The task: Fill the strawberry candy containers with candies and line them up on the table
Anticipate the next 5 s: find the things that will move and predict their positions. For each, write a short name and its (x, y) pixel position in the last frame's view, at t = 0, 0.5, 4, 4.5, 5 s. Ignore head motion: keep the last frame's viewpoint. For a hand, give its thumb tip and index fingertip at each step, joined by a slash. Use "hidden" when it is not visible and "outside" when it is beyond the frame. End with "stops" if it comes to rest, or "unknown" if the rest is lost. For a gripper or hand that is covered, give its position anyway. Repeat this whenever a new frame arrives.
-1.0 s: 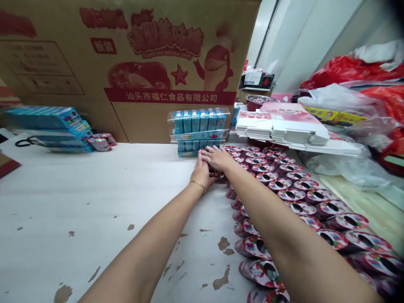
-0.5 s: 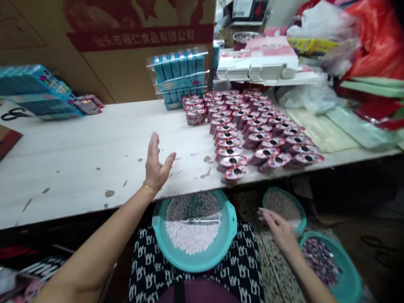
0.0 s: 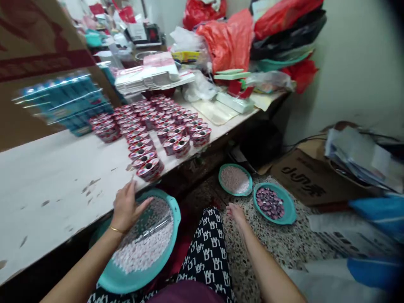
teal basket heaped with candies: (235, 180) (235, 180) (239, 185) (230, 224) (140, 244)
left hand: (149, 199)/(137, 182) (151, 187)/(141, 178) unknown
right hand: (229, 201)/(227, 204) (186, 201)/(188, 194) (249, 158)/(245, 160) unknown

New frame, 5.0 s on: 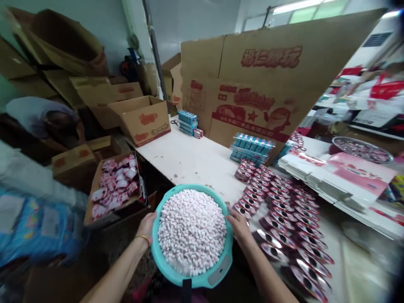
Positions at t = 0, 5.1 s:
teal basket heaped with candies: (192, 235) (193, 174)
left hand: (159, 211)/(157, 214) (169, 180)/(169, 183)

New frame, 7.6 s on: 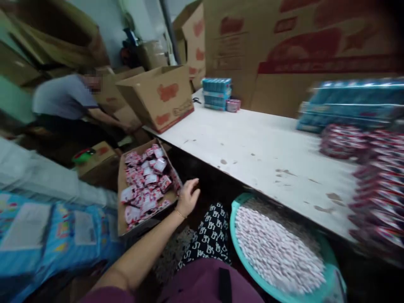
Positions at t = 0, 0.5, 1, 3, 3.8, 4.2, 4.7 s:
narrow metal scoop: hidden hidden (308, 270) (289, 252) (287, 231) (290, 230) (302, 259)
strawberry candy container: hidden hidden (178, 186) (252, 211) (259, 218) (259, 217) (263, 214)
left hand: (198, 191)/(197, 180) (169, 188)/(168, 179) (174, 187)/(177, 183) (263, 220)/(259, 209) (262, 225)/(273, 219) (262, 223)/(270, 216) (271, 226)/(269, 211)

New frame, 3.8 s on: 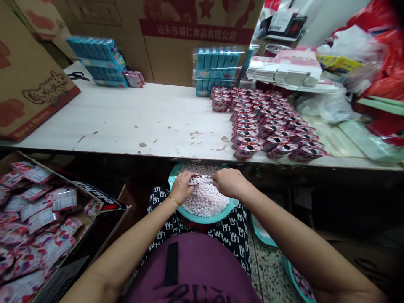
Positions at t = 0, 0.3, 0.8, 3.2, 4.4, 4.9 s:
narrow metal scoop: (205, 179) (205, 177) (220, 190) (211, 193) (208, 175) (211, 189)
strawberry candy container: (192, 181) (192, 180) (193, 177) (211, 128) stops
strawberry candy container: hidden hidden hidden (58, 208) (191, 179) (184, 178)
left hand: (192, 185)/(197, 176) (192, 184)/(195, 175) (196, 182)/(193, 172) (50, 208)/(57, 202) (186, 176)/(191, 175) (178, 175)/(182, 173)
right hand: (214, 182)/(215, 182) (215, 180)/(215, 180) (229, 200)/(230, 198) (212, 194)/(209, 190) (219, 177)/(218, 176) (212, 193)/(209, 187)

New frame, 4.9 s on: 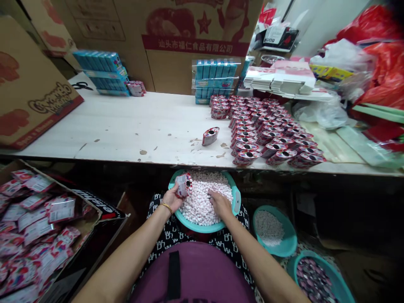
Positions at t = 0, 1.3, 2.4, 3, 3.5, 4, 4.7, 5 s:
narrow metal scoop: (211, 196) (217, 183) (204, 142) (209, 177) (212, 201) (215, 189) (226, 196) (213, 198)
strawberry candy container: (184, 185) (191, 184) (212, 146) stops
strawberry candy container: hidden hidden hidden hidden (76, 216) (190, 188) (188, 187) (195, 184)
left hand: (178, 183)/(182, 180) (187, 182)/(194, 181) (163, 174)/(163, 168) (90, 211)/(87, 199) (93, 217)/(85, 203) (192, 197)/(191, 183) (193, 193)/(189, 182) (199, 191)/(193, 180)
right hand: (212, 201)/(209, 194) (230, 188)/(225, 183) (213, 146)/(208, 140) unknown

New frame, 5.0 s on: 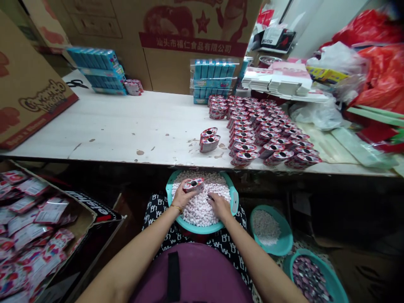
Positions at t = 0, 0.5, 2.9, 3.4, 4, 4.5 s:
narrow metal scoop: (211, 199) (208, 189) (216, 203) (214, 202) (207, 205) (213, 192)
strawberry candy container: (193, 185) (184, 188) (219, 126) stops
strawberry candy container: hidden hidden hidden hidden (143, 209) (191, 191)
left hand: (197, 192)/(191, 180) (187, 193)/(186, 183) unknown
right hand: (209, 202)/(208, 195) (218, 195)/(214, 189) (232, 209)/(222, 203) (213, 206)/(209, 201) (216, 207)/(212, 201) (225, 199)/(218, 193)

